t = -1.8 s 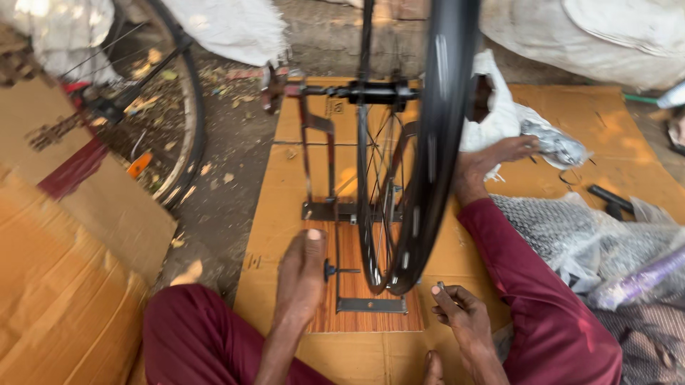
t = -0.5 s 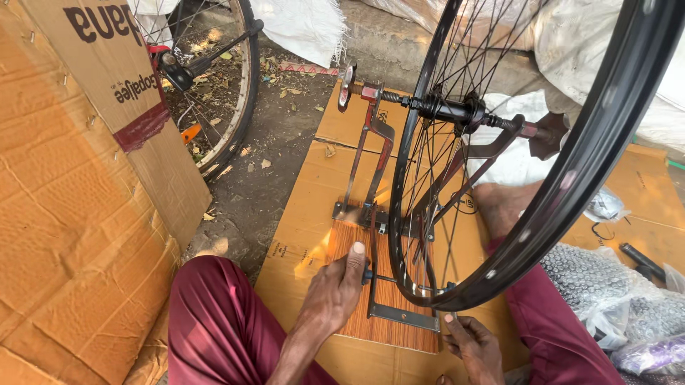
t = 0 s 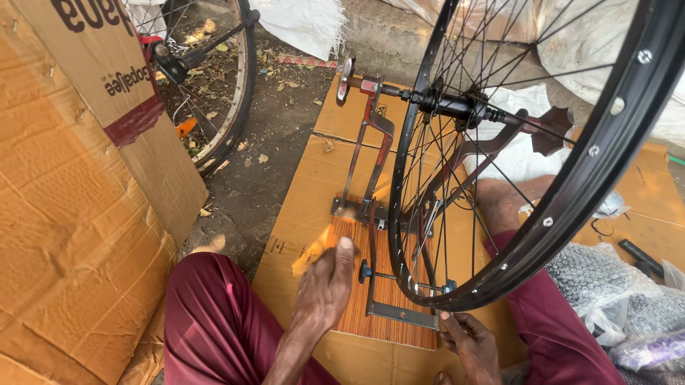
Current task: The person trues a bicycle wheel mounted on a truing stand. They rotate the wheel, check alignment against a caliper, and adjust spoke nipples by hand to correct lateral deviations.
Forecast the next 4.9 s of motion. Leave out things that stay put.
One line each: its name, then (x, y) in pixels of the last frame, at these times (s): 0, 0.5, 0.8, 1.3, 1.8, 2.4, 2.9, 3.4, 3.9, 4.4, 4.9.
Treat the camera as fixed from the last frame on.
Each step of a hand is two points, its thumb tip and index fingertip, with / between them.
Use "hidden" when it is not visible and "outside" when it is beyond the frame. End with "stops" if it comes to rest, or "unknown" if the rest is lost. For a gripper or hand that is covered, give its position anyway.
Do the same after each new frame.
black spoked bicycle wheel without tire: (503, 123) (503, 123) (486, 105) (497, 130) (489, 126) (487, 126) (508, 124) (505, 128) (497, 117) (450, 68) (452, 78)
small round metal spoke wrench: hidden hidden hidden hidden hidden hidden hidden (407, 341) (388, 328) (390, 293) (477, 244)
metal truing stand with wooden base: (392, 222) (392, 222) (392, 222) (392, 222) (392, 222) (392, 222) (392, 222) (392, 222) (398, 236) (403, 197) (371, 191)
left hand: (340, 239)/(356, 258) (378, 217)/(391, 208) (587, 187)/(584, 139) (390, 203)/(398, 230) (564, 280)/(503, 228) (550, 250)/(509, 254) (555, 231)/(513, 228) (519, 236)/(481, 244) (510, 209)/(473, 222) (451, 140)/(427, 151) (427, 214)/(409, 202)
right hand: (444, 311)/(442, 318) (441, 311)/(438, 315) (442, 309)/(440, 319) (440, 311)/(437, 318) (441, 313)/(437, 316) (440, 313)/(436, 316) (437, 309)/(433, 318) (403, 350)/(415, 338) (394, 335)/(397, 321) (390, 304)/(395, 293) (461, 255)/(461, 250)

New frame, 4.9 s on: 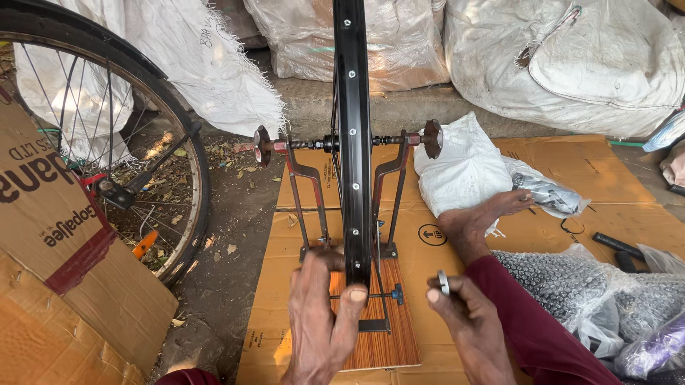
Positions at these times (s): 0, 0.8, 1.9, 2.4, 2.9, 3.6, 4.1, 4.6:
black spoked bicycle wheel without tire: (353, 144) (355, 134) (353, 130) (353, 135) (359, 134) (360, 134) (356, 139) (355, 139)
small round metal spoke wrench: (443, 282) hidden hidden hidden (349, 186) (342, 145) (384, 155) (381, 154)
left hand: (359, 279)/(347, 268) (357, 277)/(353, 267) (356, 235)/(355, 239) (358, 232)/(356, 241) (362, 263)/(358, 258) (365, 243)/(359, 247) (357, 324)/(341, 318) (349, 327)/(331, 321)
right hand: (431, 299)/(430, 292) (365, 180)/(372, 139) (347, 113)/(364, 106) (346, 131)/(368, 96) (374, 170)/(348, 162) (330, 160)/(369, 141) (332, 127)/(376, 150) (331, 126)/(370, 146)

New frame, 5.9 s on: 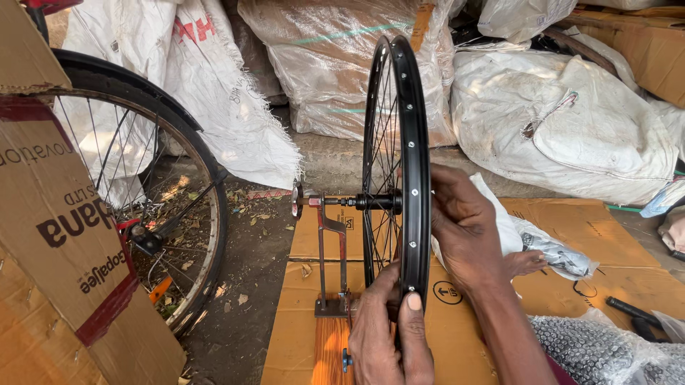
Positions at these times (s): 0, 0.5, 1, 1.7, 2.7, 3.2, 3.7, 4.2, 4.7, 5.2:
small round metal spoke wrench: hidden hidden (432, 209) hidden hidden hidden hidden hidden hidden (397, 202)
left hand: (405, 290)/(392, 260) (402, 295)/(388, 258) (403, 298)/(386, 263) (411, 281)/(392, 250) (411, 299)/(401, 278) (413, 296)/(405, 278) (414, 280)/(394, 253) (409, 304)/(402, 274) stops
right hand: (414, 202)/(416, 164) (430, 190)/(390, 172) (386, 184)/(428, 207) (411, 203)/(402, 181) (395, 197)/(431, 200) (397, 204)/(409, 168) (416, 220)/(425, 182) (415, 179)/(398, 162) (401, 196)/(428, 197) (388, 211)/(413, 214)

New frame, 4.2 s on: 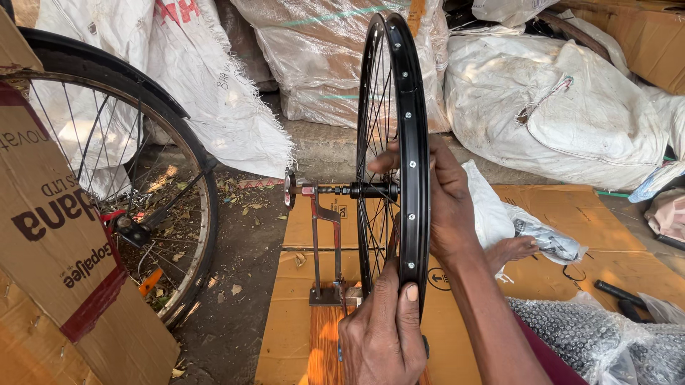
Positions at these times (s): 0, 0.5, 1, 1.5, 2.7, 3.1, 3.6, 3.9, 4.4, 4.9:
small round metal spoke wrench: hidden hidden (392, 188) (390, 195) hidden (433, 187) (435, 196) (437, 202) hidden hidden
left hand: (405, 291)/(397, 261) (402, 290)/(395, 261) (404, 291)/(395, 264) (398, 304)/(397, 281) (400, 303)/(398, 284) (415, 274)/(391, 246) (405, 301)/(394, 267) (405, 297)/(393, 267) (401, 299)/(393, 269) (418, 282)/(388, 253)
right hand: (411, 163)/(393, 147) (396, 181)/(424, 182) (382, 197)/(408, 200) (417, 195)/(389, 186) (396, 193)/(405, 183) (420, 199)/(427, 176) (430, 178)/(394, 165) (381, 182)/(423, 188) (402, 202)/(425, 206) (408, 215)/(407, 184)

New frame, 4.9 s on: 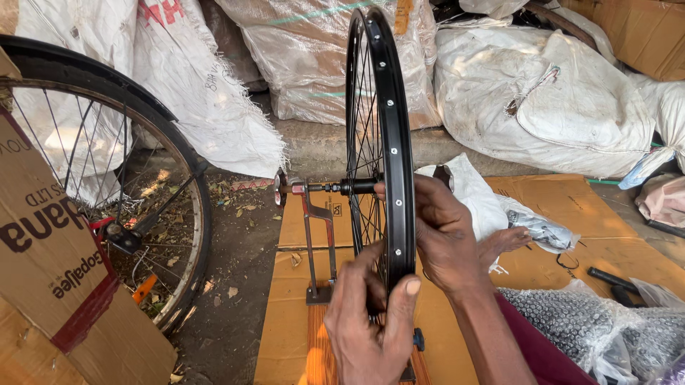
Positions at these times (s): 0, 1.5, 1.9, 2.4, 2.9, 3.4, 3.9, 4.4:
black spoked bicycle wheel without tire: (381, 180) (382, 179) (382, 178) (383, 178) (385, 181) (394, 200) (388, 197) (388, 192)
small round metal spoke wrench: hidden (420, 198) (382, 179) (405, 182) (425, 184) outside outside outside
left hand: (410, 275)/(379, 247) (400, 294)/(400, 301) (399, 295)/(398, 303) (401, 290)/(394, 309) (407, 300)/(396, 310) (393, 184)/(387, 147) (281, 307)/(332, 290) (425, 281)/(394, 273)
right hand: (398, 208)/(396, 178) (369, 176)/(419, 198) (388, 197)/(389, 176) (412, 184)/(410, 166) (414, 198)/(419, 196) outside outside outside

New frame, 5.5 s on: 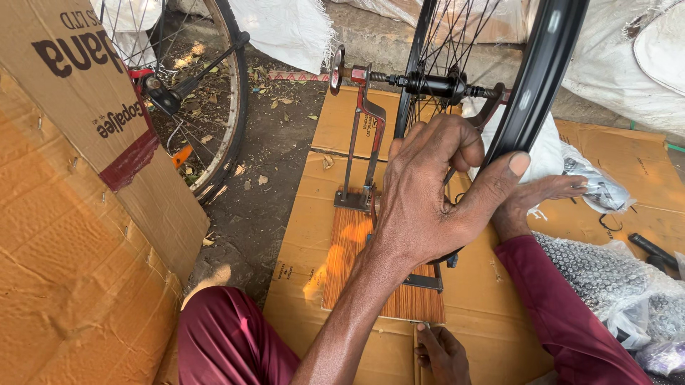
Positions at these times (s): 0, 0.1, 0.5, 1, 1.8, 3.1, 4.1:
left hand: (522, 169)/(472, 170) (524, 162)/(479, 129) (462, 217)/(468, 188) (361, 232)/(359, 233) (384, 229)/(380, 210) (518, 189)/(462, 194) (515, 175)/(474, 151)

